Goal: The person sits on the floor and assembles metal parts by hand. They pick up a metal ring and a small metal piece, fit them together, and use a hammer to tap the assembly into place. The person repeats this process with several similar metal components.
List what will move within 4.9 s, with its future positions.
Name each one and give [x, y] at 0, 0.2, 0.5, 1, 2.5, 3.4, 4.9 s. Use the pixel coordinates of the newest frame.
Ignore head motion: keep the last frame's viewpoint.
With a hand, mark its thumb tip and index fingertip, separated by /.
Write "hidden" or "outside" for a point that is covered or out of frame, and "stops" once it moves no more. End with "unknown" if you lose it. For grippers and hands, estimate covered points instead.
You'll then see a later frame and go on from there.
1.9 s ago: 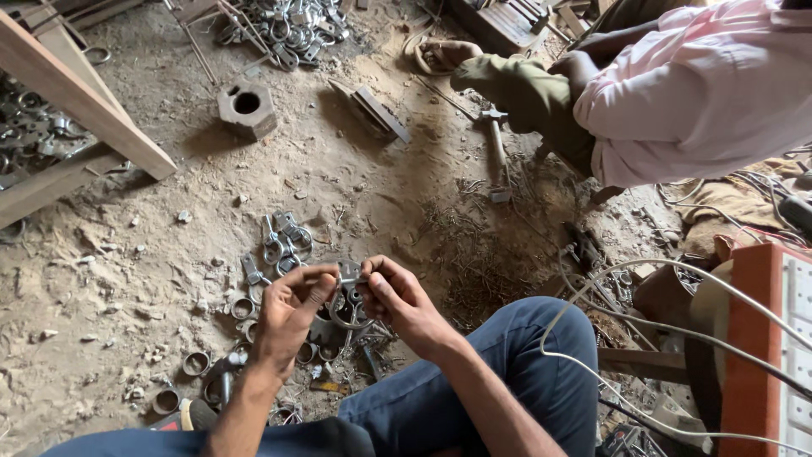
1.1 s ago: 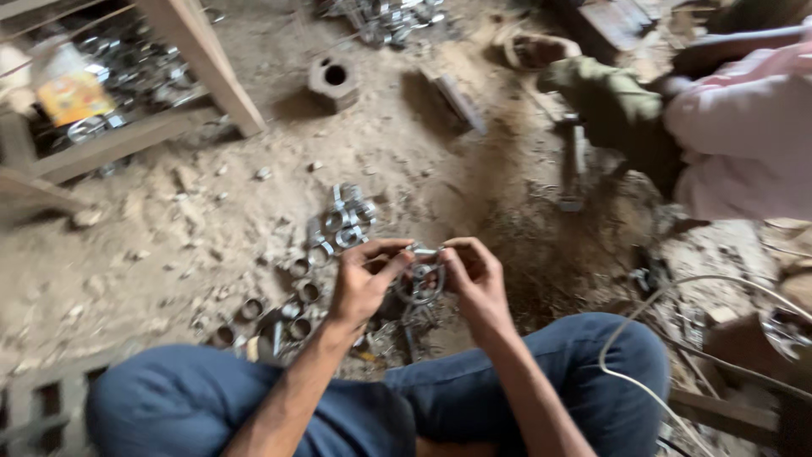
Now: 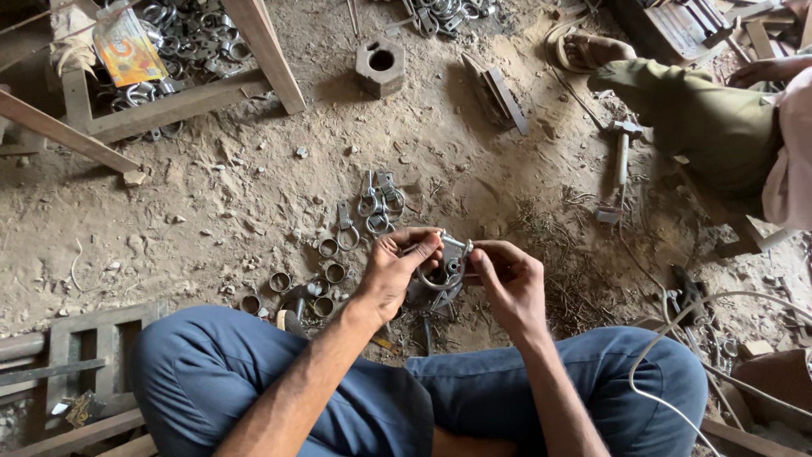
metal ring clamp with bolt: [441, 265] [435, 265] [437, 270] [436, 276] [437, 278] [434, 278] [460, 221]
right hand: [472, 256]/[469, 247] [470, 260]/[471, 250] [470, 265]/[477, 270] [470, 271]/[474, 284] [474, 262]/[473, 288] [459, 271]/[468, 278] [500, 239]/[490, 217]

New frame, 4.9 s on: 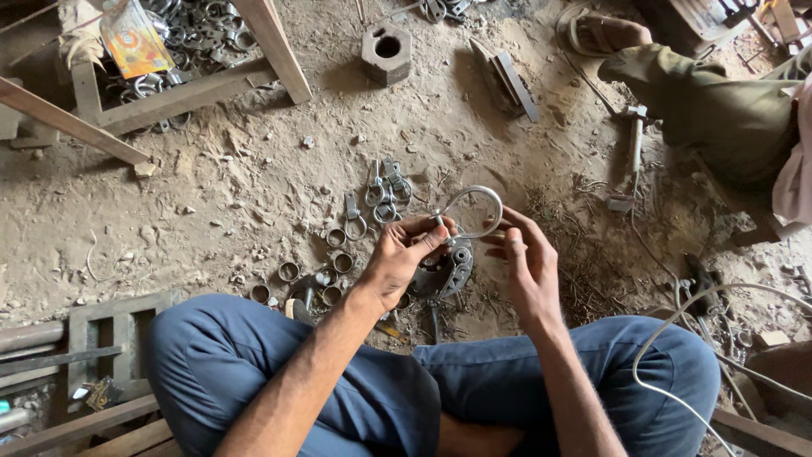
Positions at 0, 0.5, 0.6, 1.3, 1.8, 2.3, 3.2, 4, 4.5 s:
metal ring clamp with bolt: [469, 213] [454, 226] [428, 201] [422, 204] [421, 220] [437, 237] [413, 213] [418, 221] [421, 217]
small open-ended wrench: hidden hidden hidden outside [475, 299] [471, 277] [468, 280] [451, 276] [455, 274]
left hand: [446, 237]/[451, 230] [457, 236]/[457, 213] [436, 208]/[434, 179] [413, 200]/[411, 161] [431, 201]/[429, 190] [445, 213]/[454, 210] [425, 192]/[429, 188] [432, 206]/[436, 199] [447, 204]/[447, 198]
right hand: [510, 232]/[500, 210] [501, 232]/[494, 207] [497, 238]/[487, 227] outside [469, 318]/[470, 315] [459, 283]/[464, 265] [461, 288]/[464, 277] [449, 289]/[448, 276] [466, 280]/[452, 277]

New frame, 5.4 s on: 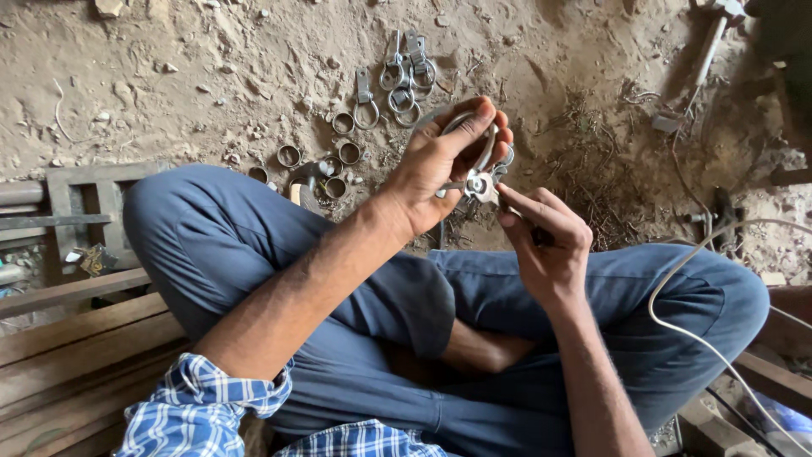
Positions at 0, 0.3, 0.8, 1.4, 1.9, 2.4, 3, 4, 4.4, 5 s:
metal ring clamp with bolt: [475, 146] [480, 154] [483, 152] [487, 149] [467, 135] [463, 142] [445, 113] [454, 128] [457, 134] [486, 158]
small open-ended wrench: [506, 204] [507, 213] [483, 236] [496, 199] [507, 198] [505, 202] [515, 192] [501, 203] [521, 193] [521, 212]
left hand: [487, 112]/[498, 113] [487, 119]/[500, 119] [513, 157]/[519, 154] [501, 119]/[503, 108] [470, 98]/[481, 97] [474, 105]/[481, 103] [466, 85]/[468, 79] [530, 173]/[551, 151] [478, 104]/[476, 101] [497, 121]/[502, 126]
right hand: [500, 215]/[503, 184] [497, 219]/[503, 187] [486, 222]/[483, 219] [503, 203]/[491, 186] [507, 211]/[505, 178] [503, 212]/[501, 184] [521, 208]/[516, 182] [516, 206]/[510, 218] [518, 204]/[517, 172] [522, 217]/[517, 183]

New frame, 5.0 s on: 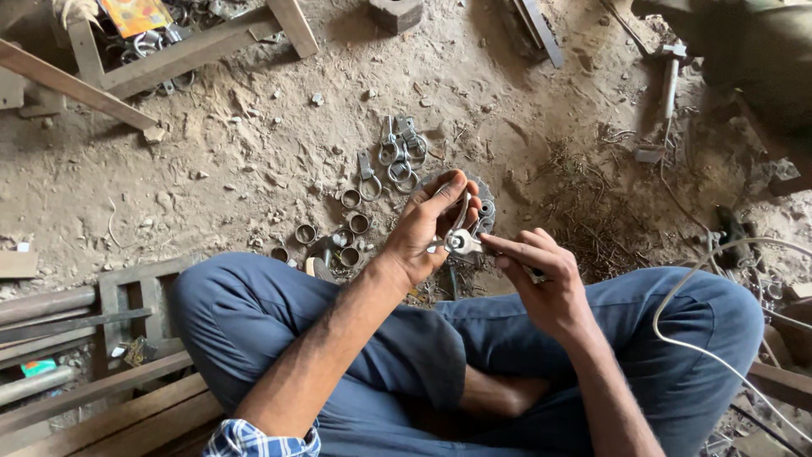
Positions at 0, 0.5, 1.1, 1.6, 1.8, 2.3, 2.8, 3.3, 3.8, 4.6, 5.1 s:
metal ring clamp with bolt: [457, 212] [452, 208] [446, 196] [461, 212] [463, 213] [445, 205] [449, 206] [453, 207] [443, 214] [454, 209] [431, 220]
small open-ended wrench: [496, 255] [492, 257] [491, 244] [492, 256] [490, 257] [474, 257] [480, 267] [484, 250] [476, 258] [474, 252] [485, 252]
left hand: [459, 179]/[465, 182] [460, 180]/[466, 180] [462, 172]/[464, 168] [468, 183]/[475, 185] [469, 182]/[478, 190] [456, 176]/[458, 176] [503, 215]/[504, 207] [456, 176]/[461, 178] [456, 190]/[460, 189] [464, 182]/[461, 175] [445, 189]/[455, 196]
right hand: [498, 260]/[486, 231] [492, 263]/[484, 245] [499, 250]/[481, 264] [490, 262]/[487, 252] [489, 262]/[486, 249] [476, 266]/[470, 276] [491, 262]/[480, 282] [486, 258]/[485, 260] [474, 263]/[483, 269] [478, 256]/[471, 285] [486, 263]/[498, 266]

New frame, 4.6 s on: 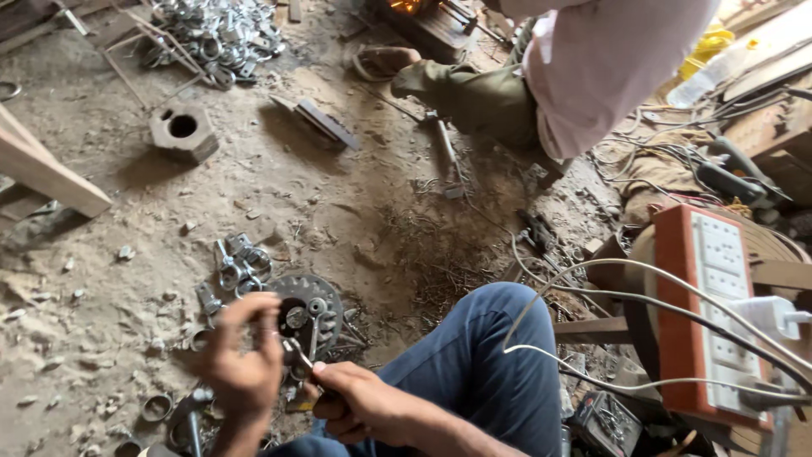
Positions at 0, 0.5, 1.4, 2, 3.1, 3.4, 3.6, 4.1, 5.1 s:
metal ring clamp with bolt: [269, 336] [262, 348] [278, 350] [253, 330] [277, 339] [279, 339] [276, 340] [275, 340] [260, 340]
small open-ended wrench: [310, 366] [314, 366] [317, 382] [336, 358] [318, 370] [317, 370] [312, 369] [320, 369] [312, 374]
left hand: [271, 306]/[264, 301] [265, 311]/[279, 312] [277, 322]/[282, 319] [261, 303]/[263, 301] [273, 311]/[281, 307] [274, 310]/[283, 308] [274, 311]/[283, 310] [278, 312]/[278, 308] [273, 316]/[265, 309]
right hand: [314, 368]/[318, 400] [317, 377]/[333, 371] [318, 393]/[325, 390] [338, 368]/[348, 376] [317, 378]/[322, 379] [318, 383]/[325, 370] [313, 380]/[323, 372] [318, 377]/[334, 375] [313, 381]/[329, 401]

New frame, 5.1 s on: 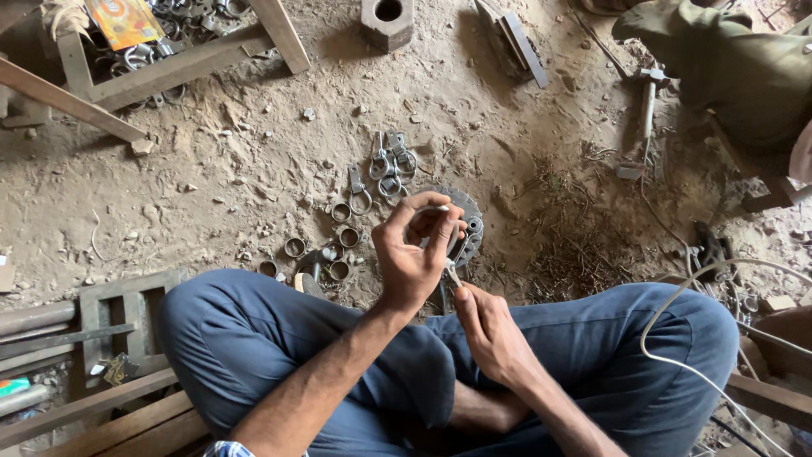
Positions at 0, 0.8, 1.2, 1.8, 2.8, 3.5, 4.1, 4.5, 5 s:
metal ring clamp with bolt: [435, 230] [415, 209] [427, 222] [442, 238] hidden [441, 246] [449, 249] [436, 241] [451, 234]
small open-ended wrench: [458, 283] [455, 275] [472, 272] [468, 279] [463, 306] [468, 283] stops
left hand: [454, 213]/[449, 202] [414, 184]/[428, 173] [412, 195]/[433, 192] [437, 203]/[451, 204] [494, 259]/[501, 256] [453, 206]/[456, 208] [457, 210]/[459, 214] [446, 210]/[441, 210] [479, 224]/[468, 211]
right hand: [459, 289]/[463, 313] [463, 283]/[463, 312] [472, 278]/[480, 291] [465, 285]/[470, 290] [468, 286]/[468, 315] [466, 290]/[477, 294] [467, 287]/[471, 286] [466, 287]/[470, 298] [468, 280]/[468, 315]

